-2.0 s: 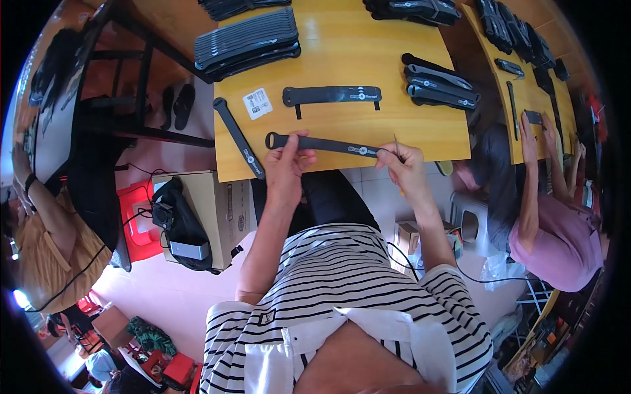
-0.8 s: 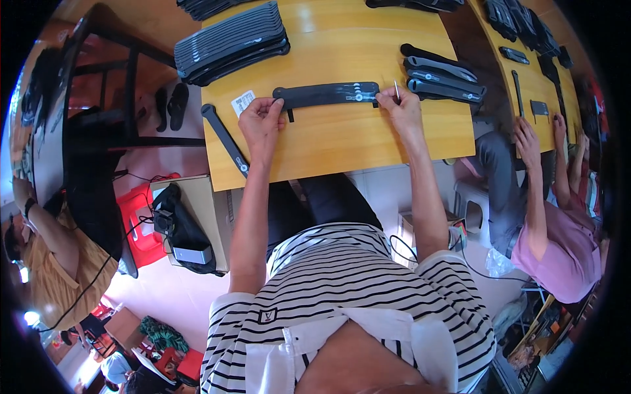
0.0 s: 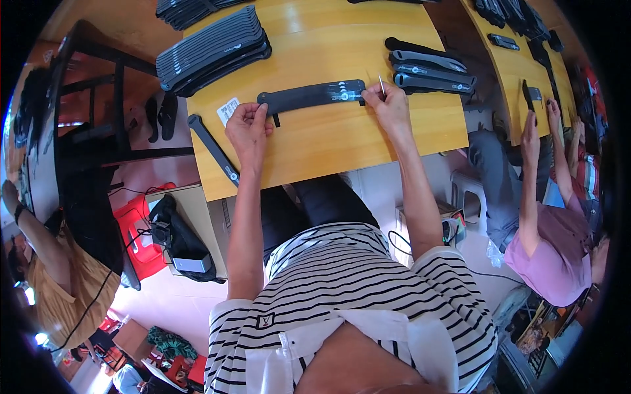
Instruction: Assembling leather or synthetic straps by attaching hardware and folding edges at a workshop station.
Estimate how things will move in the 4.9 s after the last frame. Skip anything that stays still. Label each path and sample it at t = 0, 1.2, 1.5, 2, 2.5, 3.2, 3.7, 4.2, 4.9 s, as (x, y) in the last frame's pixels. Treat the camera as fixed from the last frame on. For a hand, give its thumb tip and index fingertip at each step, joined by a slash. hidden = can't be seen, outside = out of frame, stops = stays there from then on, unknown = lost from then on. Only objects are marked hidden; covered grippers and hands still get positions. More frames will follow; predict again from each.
thin bunch of black logo straps: (214, 150) (214, 150) (214, 150) (214, 150) (214, 150) (214, 150) (209, 173) (209, 192) (185, 205)
orange-handled awl: (383, 89) (380, 87) (379, 86) (378, 85) (377, 85) (394, 95) (333, 184) (303, 206) (300, 206)
left hand: (264, 105)/(262, 108) (264, 104)/(261, 108) (264, 104)/(262, 109) (264, 104)/(261, 108) (265, 104)/(260, 107) (236, 120)/(233, 120) (231, 163)/(226, 162) (256, 173)/(264, 164) (241, 174)/(251, 162)
right hand: (365, 93)/(368, 96) (364, 91)/(367, 95) (363, 91)/(367, 95) (363, 91)/(368, 95) (362, 90)/(368, 94) (380, 97)/(381, 98) (319, 162)/(313, 169) (282, 183)/(281, 180) (302, 205)/(280, 183)

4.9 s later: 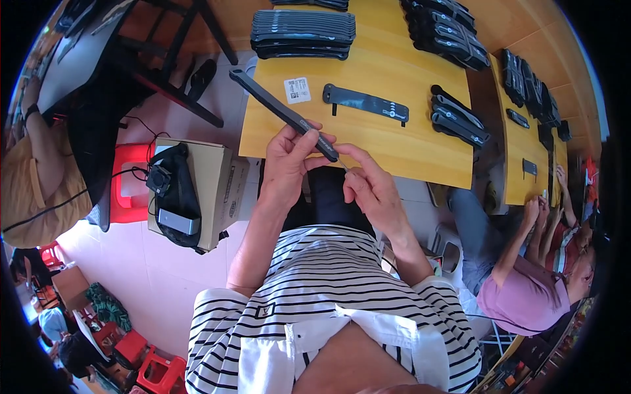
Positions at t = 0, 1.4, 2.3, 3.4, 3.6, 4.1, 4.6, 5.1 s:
thin bunch of black logo straps: (286, 113) (309, 172) (294, 179) (310, 128) (317, 133) (295, 147) (307, 133) (325, 145)
orange-handled awl: (350, 176) (355, 196) (352, 188) hidden hidden hidden hidden (365, 189)
left hand: (311, 129)/(318, 125) (341, 159)/(335, 144) (336, 162)/(336, 148) (324, 143)/(328, 137) (321, 143)/(330, 144) (326, 169)/(316, 175) (321, 174)/(313, 183) (321, 175)/(314, 189)
right hand: (352, 176)/(339, 151) (348, 172)/(340, 147) (349, 173)/(345, 149) (354, 181)/(351, 161) (354, 185)/(346, 162) (341, 180)/(328, 157) (338, 183)/(322, 163) (339, 185)/(337, 171)

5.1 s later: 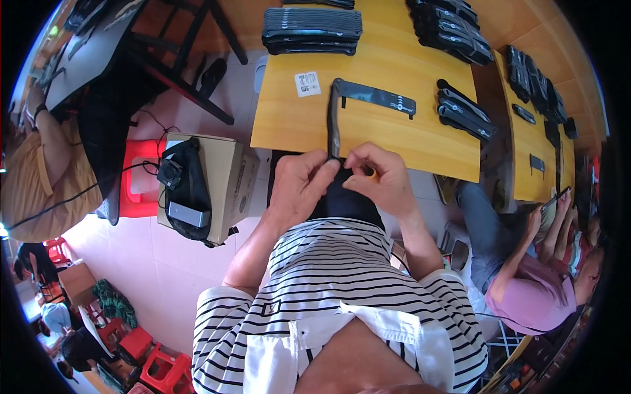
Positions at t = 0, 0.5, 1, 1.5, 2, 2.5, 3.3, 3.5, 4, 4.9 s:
thin bunch of black logo straps: (333, 123) (379, 135) (374, 134) (375, 130) (389, 119) (396, 112) (329, 122) (295, 113) (302, 97) (302, 97)
black strap with white logo: hidden hidden hidden hidden hidden (418, 72) (470, 0) (484, 3) (418, 111) (367, 161)
orange-handled awl: (373, 175) (405, 165) (399, 154) (394, 145) hidden hidden hidden hidden hidden (421, 160)
left hand: (330, 161)/(324, 177) (351, 161)/(347, 184) (368, 154)/(363, 175) (370, 152)/(368, 171) (384, 148)/(378, 167) (378, 139)/(375, 162) (310, 168)/(317, 187) (289, 143)/(299, 160) (310, 148)/(312, 146) (330, 158)/(329, 160)
right hand: (348, 171)/(345, 158) (401, 145)/(406, 164) (377, 158)/(383, 165) (382, 150)/(388, 166) (392, 134)/(396, 148) (430, 48)/(437, 61) outside (506, 5)/(504, 12) (459, 125)/(456, 121) (407, 166)/(405, 160)

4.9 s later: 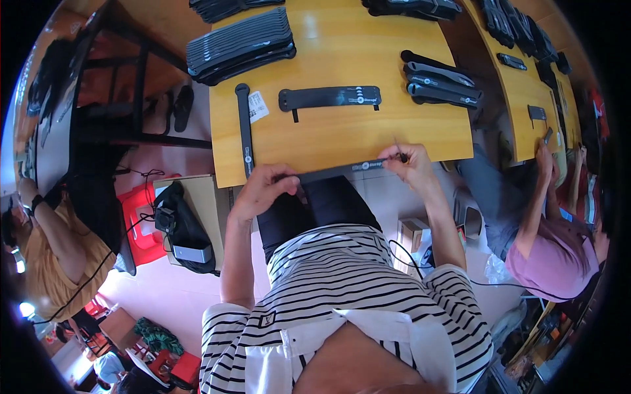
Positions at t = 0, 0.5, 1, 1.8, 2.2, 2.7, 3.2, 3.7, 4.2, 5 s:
black strap with white logo: (337, 171) (334, 108) (331, 104) stops
orange-handled awl: (399, 153) (402, 102) (395, 97) (395, 97) (395, 98) (397, 96) (394, 96) stops
left hand: (296, 180)/(298, 180) (287, 112)/(287, 114) (286, 107)/(284, 110) (285, 106)/(282, 110) (285, 106)/(280, 108) (286, 106)/(280, 107) (283, 106)/(278, 107) (284, 105)/(278, 107) (285, 104)/(279, 107) (280, 105)/(272, 105)
right hand: (385, 163)/(381, 157) (384, 105)/(383, 102) (380, 102)/(382, 97) (382, 102)/(386, 99) stops

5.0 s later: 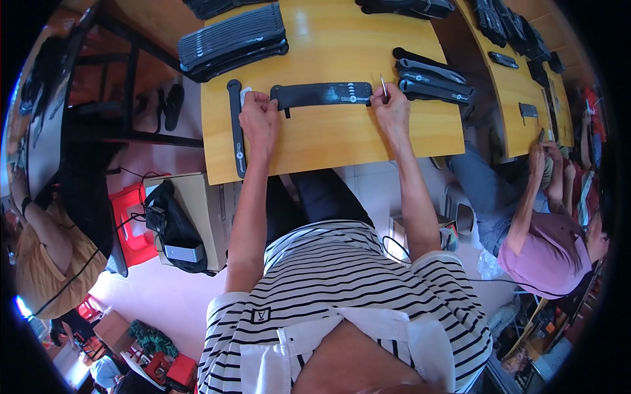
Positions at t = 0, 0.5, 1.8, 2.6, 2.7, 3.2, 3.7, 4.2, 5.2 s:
thin bunch of black logo straps: (237, 129) (237, 129) (236, 124) (236, 156) (233, 155) (223, 160) (223, 165) (233, 189) (237, 154)
orange-handled awl: (384, 90) (348, 56) hidden (326, 200) (330, 204) (323, 211) (308, 187) hidden hidden
left hand: (272, 101)/(264, 100) (332, 105)/(308, 74) (245, 148)/(229, 143) (265, 166)/(276, 156) (267, 166)/(275, 156) (270, 169)/(270, 155) (275, 169)/(274, 158) (280, 166)/(274, 158) (288, 167)/(287, 161)
right hand: (376, 96)/(379, 95) (348, 66)/(354, 63) (358, 111)/(353, 99) (313, 180)/(295, 169) (319, 184)/(301, 168) (308, 196)/(294, 165) (314, 191)/(296, 165) (305, 183)/(298, 157) (311, 188)/(297, 175)

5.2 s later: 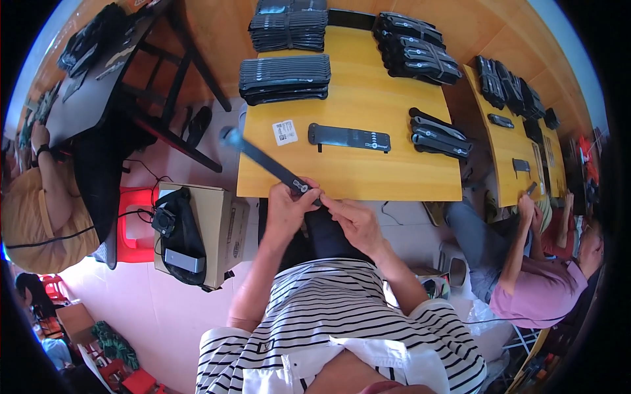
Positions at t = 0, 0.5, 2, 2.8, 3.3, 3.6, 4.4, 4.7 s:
thin bunch of black logo straps: (276, 169) (272, 160) (302, 169) (339, 191) (333, 187) (337, 189) (353, 184) (373, 168)
left hand: (318, 189)/(318, 185) (310, 184)/(314, 183) (312, 207)/(307, 225) (323, 220)/(314, 245) (338, 222)/(327, 244) (343, 227)/(326, 248) (351, 207)/(345, 229) (364, 196)/(358, 223)
right hand: (334, 212)/(326, 196) (334, 211)/(319, 193) (329, 214)/(322, 203) (341, 228)/(347, 238) (341, 234)/(349, 226) (350, 230)/(357, 234) (354, 207)/(357, 218) (390, 167)/(395, 185)

